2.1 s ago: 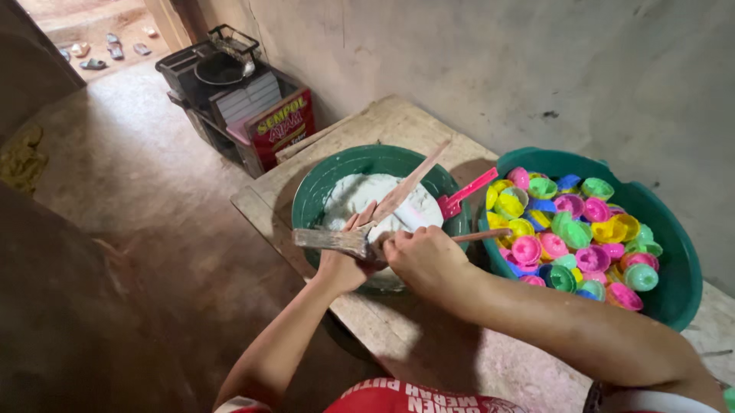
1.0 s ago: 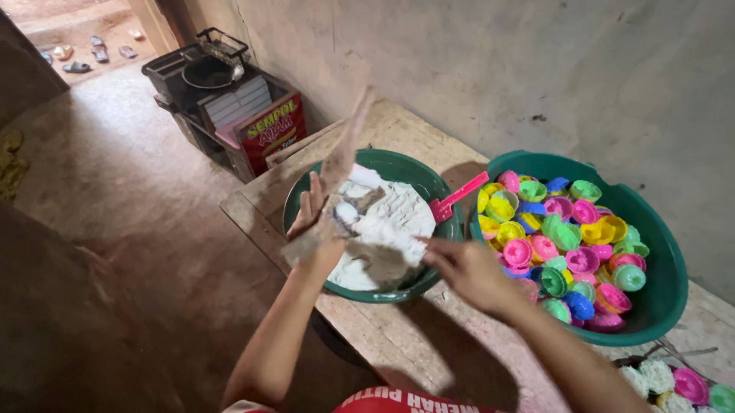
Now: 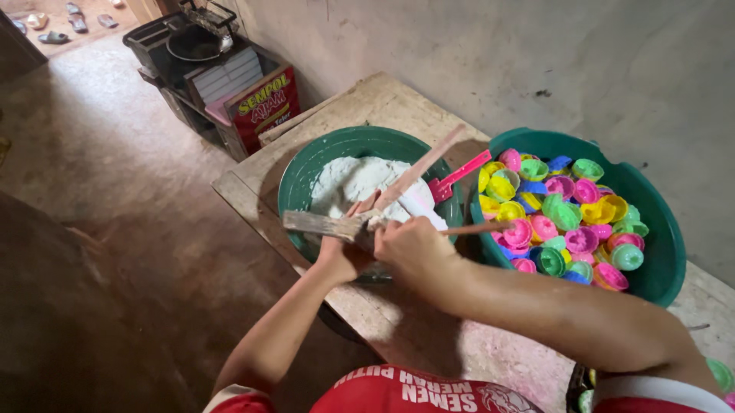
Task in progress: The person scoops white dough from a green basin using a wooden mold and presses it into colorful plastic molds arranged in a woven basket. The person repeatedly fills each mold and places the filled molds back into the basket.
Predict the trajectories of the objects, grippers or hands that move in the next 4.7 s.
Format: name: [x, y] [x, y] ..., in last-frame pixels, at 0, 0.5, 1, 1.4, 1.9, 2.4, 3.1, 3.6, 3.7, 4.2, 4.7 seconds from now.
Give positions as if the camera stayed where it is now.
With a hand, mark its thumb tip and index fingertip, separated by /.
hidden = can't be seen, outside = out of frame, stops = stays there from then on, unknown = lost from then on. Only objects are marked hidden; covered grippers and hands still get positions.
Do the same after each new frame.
wooden dough press with brass nozzle: [365, 220] [336, 193] [337, 182] [346, 191] [477, 276] [557, 338] outside outside outside outside outside
long wooden stick spatula: [448, 231] [392, 225] [391, 232] [405, 199] stops
round woven basket tray of plastic molds: [655, 384] [655, 384] [655, 384] [655, 384] [655, 384] [655, 384] [655, 384] outside outside outside outside
left hand: [385, 243]/[387, 203] [355, 204]/[329, 172] [352, 198]/[342, 173] [354, 208]/[362, 206] [465, 306]/[475, 269] [538, 383]/[552, 364] outside/[588, 394] [618, 411]/[607, 390] [613, 401]/[604, 376] [600, 330]/[609, 320] [630, 306]/[623, 296]
right hand: [395, 245]/[394, 235] [392, 237]/[374, 199] [394, 242]/[388, 228] [418, 216]/[420, 181] [571, 298]/[635, 240] [587, 384]/[649, 337] outside outside outside outside outside

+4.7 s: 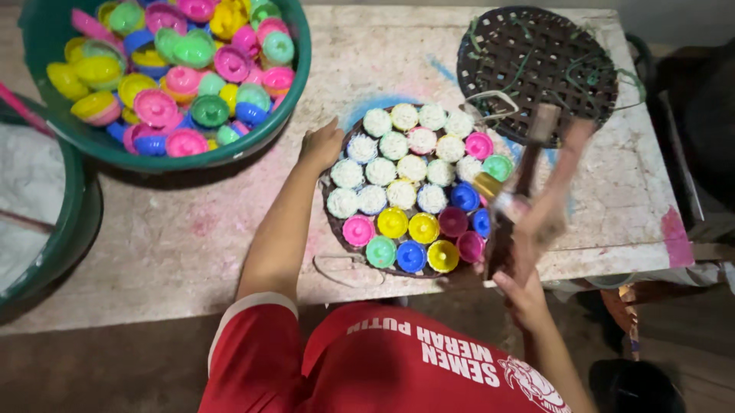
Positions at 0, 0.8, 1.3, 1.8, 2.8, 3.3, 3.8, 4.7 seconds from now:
wooden dough press with brass nozzle: [523, 216] [406, 202] [394, 206] [390, 210] [392, 185] [399, 179] [434, 168] [420, 195]
left hand: [340, 131]/[335, 121] [310, 179]/[318, 161] [305, 178]/[316, 176] [303, 174]/[316, 171] [305, 143]/[326, 140] [346, 199]/[360, 197] [342, 243]/[341, 228] [320, 151]/[349, 161]
right hand: [506, 275]/[503, 236] [441, 194]/[446, 236] [423, 208]/[436, 238] [419, 213]/[438, 246] [427, 195]/[442, 218] [430, 192]/[433, 216] [469, 189]/[439, 210] [453, 196]/[458, 231]

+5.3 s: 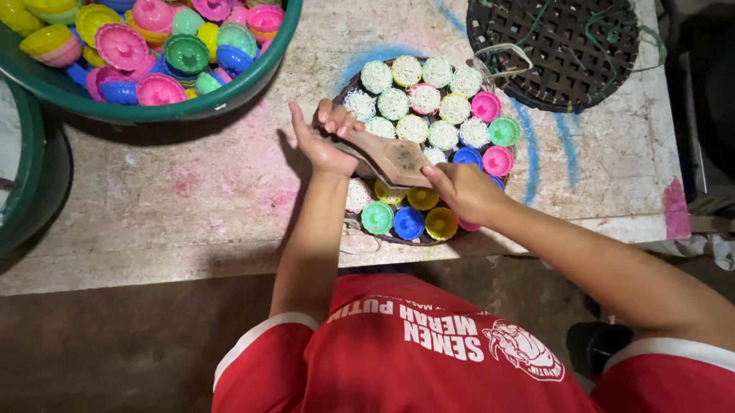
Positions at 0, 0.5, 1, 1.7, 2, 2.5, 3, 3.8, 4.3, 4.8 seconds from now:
wooden dough press with brass nozzle: [397, 159] [399, 155] [411, 142] [440, 126] [430, 317] outside outside outside outside outside
long wooden stick spatula: [7, 184] [7, 184] [7, 184] [7, 184] [7, 184] [7, 184] [7, 184] outside outside outside
left hand: [288, 104]/[321, 122] [296, 96]/[324, 115] [318, 93]/[343, 97] [371, 184]/[375, 141] [493, 329]/[508, 321] outside outside outside outside outside
right hand: [427, 168]/[435, 189] [432, 163]/[444, 189] [444, 149]/[459, 175] [471, 158]/[467, 167] [488, 346]/[492, 279] outside/[426, 389] outside outside outside outside

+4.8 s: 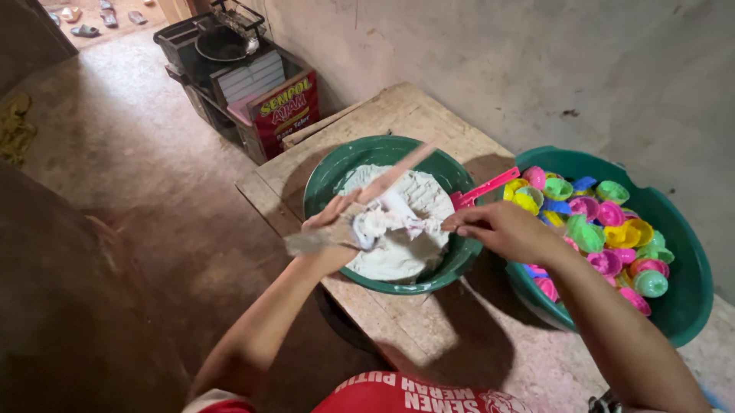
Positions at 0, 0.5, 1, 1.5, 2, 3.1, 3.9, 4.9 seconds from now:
wooden dough press with brass nozzle: [362, 218] [340, 203] [349, 195] [378, 208] [293, 168] [572, 354] outside outside
long wooden stick spatula: [442, 226] [456, 227] [423, 241] [442, 240] [496, 242] [533, 200] hidden hidden
left hand: [374, 230]/[368, 196] [360, 216]/[344, 183] [368, 214]/[355, 179] [365, 213]/[369, 185] [309, 193]/[302, 177] [570, 376]/[576, 367] outside [725, 360]/outside
right hand: [451, 230]/[438, 223] [457, 239]/[451, 229] [429, 249]/[426, 230] [446, 244]/[442, 236] [462, 246]/[463, 245] outside/[637, 386] outside outside

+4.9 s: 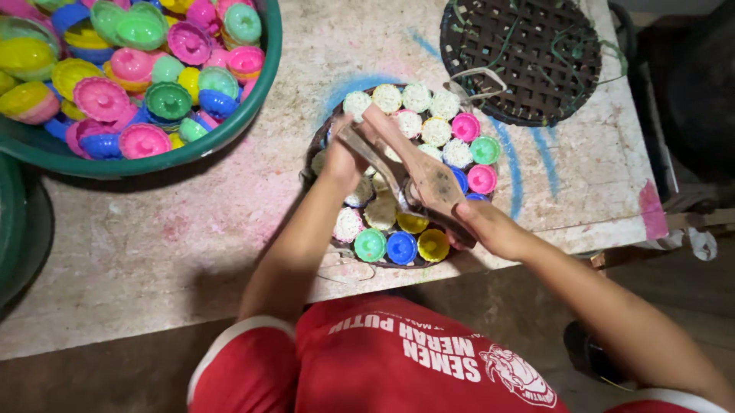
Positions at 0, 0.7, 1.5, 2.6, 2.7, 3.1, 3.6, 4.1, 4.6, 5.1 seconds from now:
wooden dough press with brass nozzle: [425, 186] [428, 187] [401, 211] [394, 209] [397, 209] [402, 197] [429, 177] [426, 189] [422, 188] [430, 178]
left hand: [345, 117]/[370, 120] [371, 196]/[361, 163] [307, 154]/[328, 165] [309, 144]/[329, 155] [310, 142]/[330, 155] [331, 155]/[359, 165] [359, 244]/[354, 223] [361, 132]/[368, 148] [358, 131]/[364, 147] [367, 120]/[375, 135]
right hand: [460, 204]/[451, 240] [465, 206]/[433, 215] [433, 220]/[444, 245] [431, 214]/[445, 247] [432, 215]/[443, 247] [436, 208]/[445, 235] [465, 196]/[462, 225] [459, 194]/[470, 225] [450, 198]/[454, 205] [464, 188]/[470, 202]

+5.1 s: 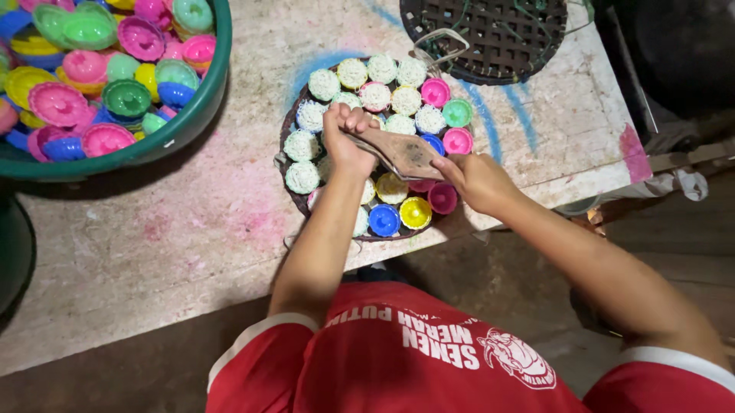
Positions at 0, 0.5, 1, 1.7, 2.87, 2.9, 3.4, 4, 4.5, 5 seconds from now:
wooden dough press with brass nozzle: [404, 156] [417, 137] [455, 139] outside outside outside outside outside outside outside
left hand: [333, 103]/[343, 118] [381, 164]/[367, 144] [364, 196]/[380, 170] outside outside outside outside outside outside outside
right hand: [438, 162]/[448, 175] [451, 152]/[457, 177] [469, 180]/[461, 198] outside/[400, 385] outside outside outside outside outside outside

